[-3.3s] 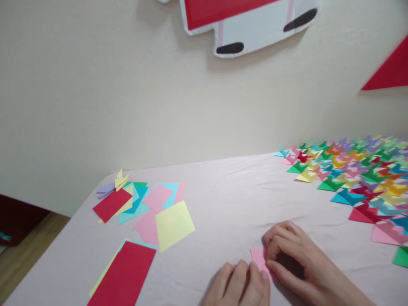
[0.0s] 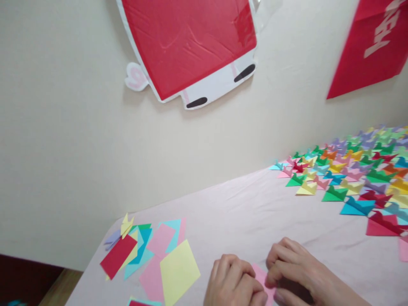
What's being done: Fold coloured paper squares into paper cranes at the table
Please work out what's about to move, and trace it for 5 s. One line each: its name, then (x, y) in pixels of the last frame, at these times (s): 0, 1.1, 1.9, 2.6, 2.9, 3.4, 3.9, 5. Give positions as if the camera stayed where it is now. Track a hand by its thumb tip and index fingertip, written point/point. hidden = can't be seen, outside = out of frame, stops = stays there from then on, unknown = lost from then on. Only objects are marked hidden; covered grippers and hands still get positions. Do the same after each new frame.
left hand: (251, 280)/(255, 293) (250, 291)/(255, 298) (247, 293)/(253, 291) (246, 294)/(254, 290) (246, 294)/(254, 290) (248, 295)/(253, 290) (250, 292)/(259, 286) (250, 292)/(259, 286)
right hand: (274, 285)/(275, 299) (271, 289)/(272, 296) (269, 278)/(270, 290) (269, 278)/(269, 290) (278, 282)/(271, 293) (288, 285)/(284, 298) (261, 272)/(266, 283) (277, 281)/(265, 284)

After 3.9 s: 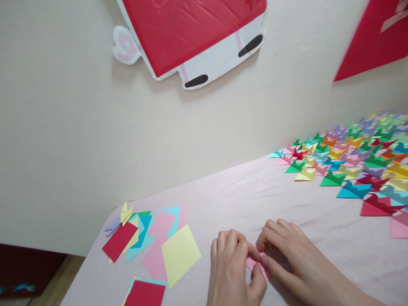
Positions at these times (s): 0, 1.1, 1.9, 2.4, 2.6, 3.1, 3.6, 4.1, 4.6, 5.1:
pink folded origami paper: (258, 264) (261, 266) (259, 266) (258, 264) (258, 264) (258, 259) (262, 265) (267, 254) stops
left hand: (248, 269)/(256, 263) (248, 269)/(257, 263) (247, 284)/(257, 264) (250, 275)/(255, 254) (249, 277)/(254, 260) (247, 266)/(250, 240) (246, 264)/(255, 270) (254, 268)/(263, 257) unknown
right hand: (259, 251)/(264, 260) (273, 258)/(263, 261) (272, 258)/(262, 261) (273, 259)/(262, 259) (273, 258)/(263, 259) (269, 263)/(261, 255) (262, 259)/(267, 268) (272, 250)/(270, 260) (276, 257)/(282, 267) (271, 248)/(278, 257)

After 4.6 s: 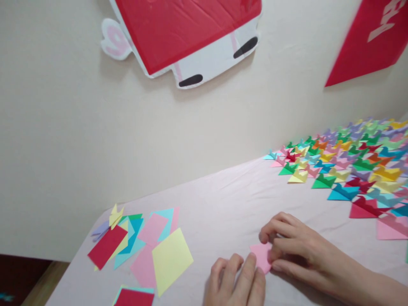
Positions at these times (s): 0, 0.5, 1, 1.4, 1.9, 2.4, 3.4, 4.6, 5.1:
pink folded origami paper: (261, 257) (258, 256) (258, 255) (259, 255) (261, 254) (264, 254) (261, 260) (252, 268) (249, 262)
right hand: (269, 260)/(275, 271) (264, 251)/(271, 260) (265, 250)/(271, 259) (267, 249)/(268, 255) (278, 258)/(262, 251) (282, 250)/(265, 247) (272, 262)/(271, 263) (261, 256)/(257, 269) (259, 266)/(260, 278)

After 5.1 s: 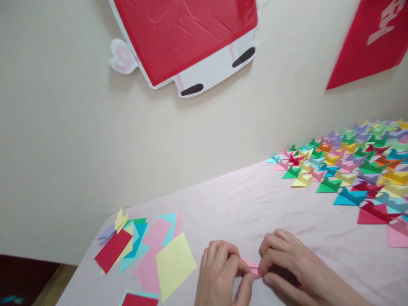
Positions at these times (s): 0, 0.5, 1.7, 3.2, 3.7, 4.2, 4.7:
pink folded origami paper: (253, 269) (252, 268) (251, 268) (250, 270) (253, 265) (276, 296) (283, 293)
left hand: (242, 270)/(245, 277) (237, 274)/(242, 275) (240, 270)/(244, 271) (237, 287)/(248, 270) (247, 263)/(253, 267) (276, 290)/(272, 288) (272, 289)/(269, 289)
right hand: (263, 273)/(265, 285) (259, 261)/(262, 272) (262, 269)/(259, 271) (270, 264)/(258, 268) (264, 264)/(267, 274) outside/(283, 302) outside/(290, 303)

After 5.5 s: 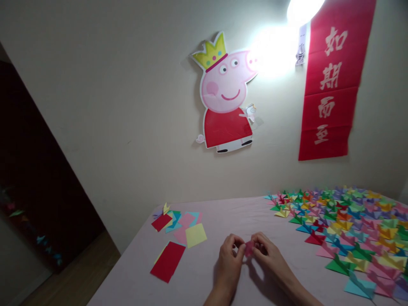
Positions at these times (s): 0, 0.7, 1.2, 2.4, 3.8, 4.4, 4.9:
pink folded origami paper: (249, 249) (246, 254) (248, 251) (249, 251) (247, 248) (244, 231) (244, 234)
left hand: (243, 245)/(244, 248) (238, 254)/(248, 254) (241, 252)/(247, 253) (245, 243)/(246, 247) (245, 238)/(246, 241) (245, 227)/(241, 226) (252, 234)/(251, 238)
right hand: (250, 245)/(254, 252) (254, 252)/(251, 259) (255, 250)/(253, 257) (253, 246)/(253, 249) (249, 240)/(249, 243) (250, 230)/(252, 233) (248, 234)/(246, 238)

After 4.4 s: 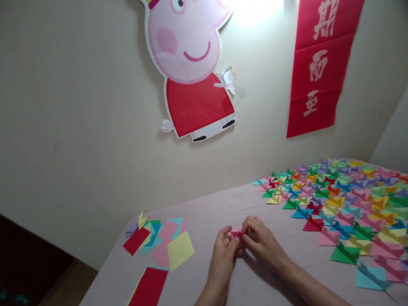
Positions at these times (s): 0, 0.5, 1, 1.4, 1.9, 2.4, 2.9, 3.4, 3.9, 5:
pink folded origami paper: (237, 236) (237, 243) (240, 245) (241, 244) (240, 246) (241, 244) (240, 247) (238, 245) (238, 246) (239, 251)
left hand: (238, 234)/(233, 228) (247, 242)/(246, 245) (250, 246)/(247, 243) (245, 238)/(247, 242) (239, 235)/(243, 245) (241, 234)/(244, 245) (239, 237)/(243, 247) (256, 275)/(244, 247) (260, 274)/(245, 247) (253, 287)/(236, 252)
right hand: (243, 233)/(246, 238) (242, 240)/(240, 245) (242, 238)/(241, 242) (243, 236)/(240, 238) (242, 233)/(248, 241) (244, 229)/(250, 242) (242, 233)/(246, 242) (249, 237)/(246, 238) (248, 235)/(243, 230) (245, 239)/(237, 223)

